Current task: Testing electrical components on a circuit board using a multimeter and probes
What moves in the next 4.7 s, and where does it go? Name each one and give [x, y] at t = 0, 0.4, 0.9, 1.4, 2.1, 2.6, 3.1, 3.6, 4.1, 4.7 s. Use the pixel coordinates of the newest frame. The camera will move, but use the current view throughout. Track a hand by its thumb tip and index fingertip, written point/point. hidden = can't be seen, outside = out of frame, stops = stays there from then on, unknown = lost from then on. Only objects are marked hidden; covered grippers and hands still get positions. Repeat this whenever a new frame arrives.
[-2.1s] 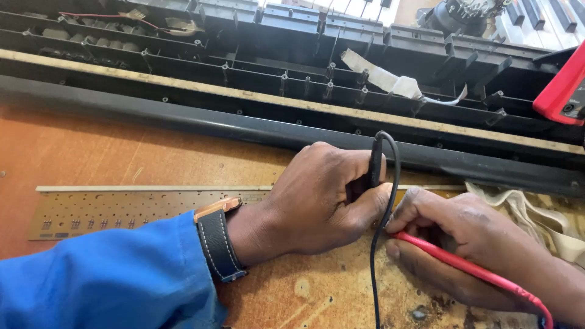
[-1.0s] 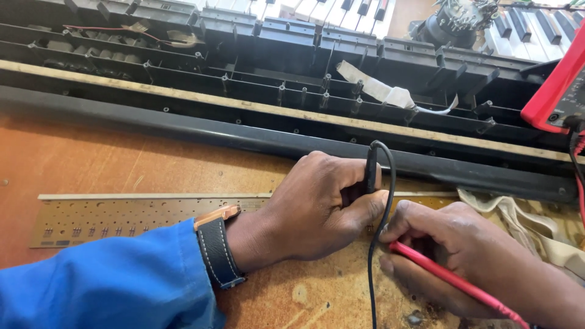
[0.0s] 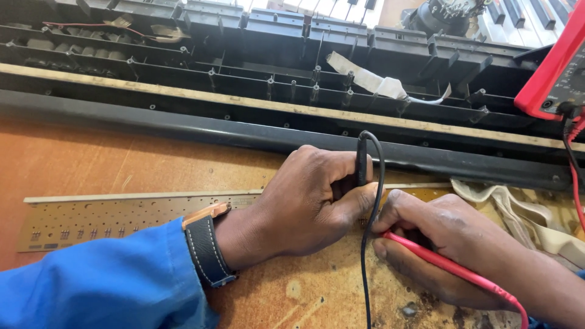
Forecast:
left hand: [377, 190]/[356, 204] [380, 191]/[355, 205] [379, 190]/[351, 203] [378, 190]/[356, 207] [372, 187]/[333, 197] [374, 187]/[345, 201] [379, 189]/[348, 202] stops

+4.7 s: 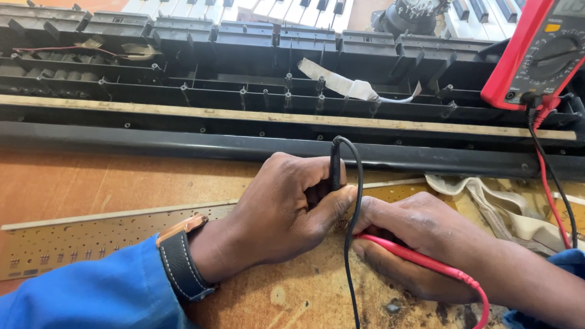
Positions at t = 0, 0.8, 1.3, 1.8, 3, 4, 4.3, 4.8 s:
left hand: [353, 191]/[323, 208] [353, 192]/[318, 206] [351, 191]/[315, 205] [341, 185]/[304, 200] [349, 192]/[320, 207] stops

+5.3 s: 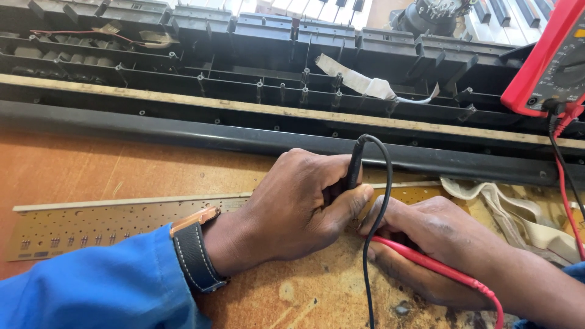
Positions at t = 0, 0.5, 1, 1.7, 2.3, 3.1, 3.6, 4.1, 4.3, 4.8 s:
black multimeter probe: [353, 173] [353, 173] [353, 172] [348, 169] [346, 168] [335, 152] [328, 171] [321, 171] stops
red multimeter probe: [422, 259] [422, 259] [422, 260] [421, 262] [420, 255] [371, 215] [397, 255] [412, 263] stops
left hand: [368, 191]/[335, 204] [368, 192]/[332, 204] [367, 192]/[336, 204] [360, 186]/[326, 200] [363, 185]/[332, 202] [348, 177]/[340, 194] [356, 196]/[331, 212] [351, 199]/[333, 201] [349, 198]/[326, 203] [349, 198]/[326, 207]
right hand: [369, 249]/[365, 237] [369, 249]/[365, 237] [369, 249]/[366, 238] [371, 252]/[368, 238] [367, 244]/[359, 235] [341, 235]/[340, 232] [352, 253]/[359, 255] [364, 249]/[361, 260] [357, 254]/[355, 258] [359, 249]/[359, 262]

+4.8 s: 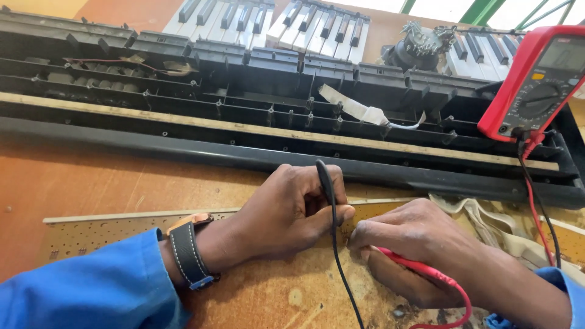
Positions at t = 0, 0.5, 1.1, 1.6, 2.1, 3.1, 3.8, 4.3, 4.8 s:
red multimeter probe: [406, 262] [405, 262] [410, 249] [412, 245] [404, 248] [402, 253] stops
left hand: [355, 210]/[336, 217] [353, 212]/[336, 217] [354, 208]/[334, 214] [352, 206]/[328, 213] [349, 205]/[320, 212] [348, 205]/[319, 214] [349, 206]/[329, 219] stops
right hand: [364, 252]/[363, 263] [364, 250]/[364, 262] [365, 244]/[362, 251] [364, 243]/[359, 248] [355, 243]/[353, 247] [351, 248]/[355, 253] stops

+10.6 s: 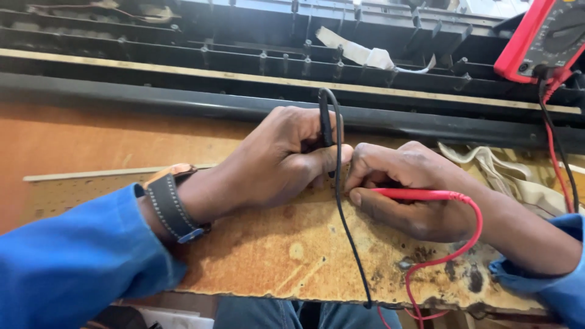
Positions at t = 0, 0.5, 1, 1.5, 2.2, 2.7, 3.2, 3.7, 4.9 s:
black multimeter probe: [326, 128] [309, 138] [291, 138] [283, 150] [284, 155] [282, 155] [278, 157] [279, 159] [280, 164]
red multimeter probe: [408, 194] [409, 200] [395, 232] [383, 239] [368, 244] [366, 239] [365, 239] [363, 240] [361, 244]
left hand: [354, 149]/[321, 168] [340, 167]/[324, 180] [315, 158]/[319, 162] [308, 168]/[308, 178] [306, 172]/[309, 182] [303, 175]/[306, 179] [302, 177]/[307, 181] [299, 180]/[304, 182] [297, 185]/[304, 183]
right hand: [350, 198]/[356, 199] [351, 199]/[356, 202] [355, 217]/[352, 205] [352, 216]/[353, 208] [337, 214]/[341, 214] [340, 211]/[343, 209] [339, 212]/[341, 210] [337, 212]/[341, 210] [334, 214]/[337, 212]

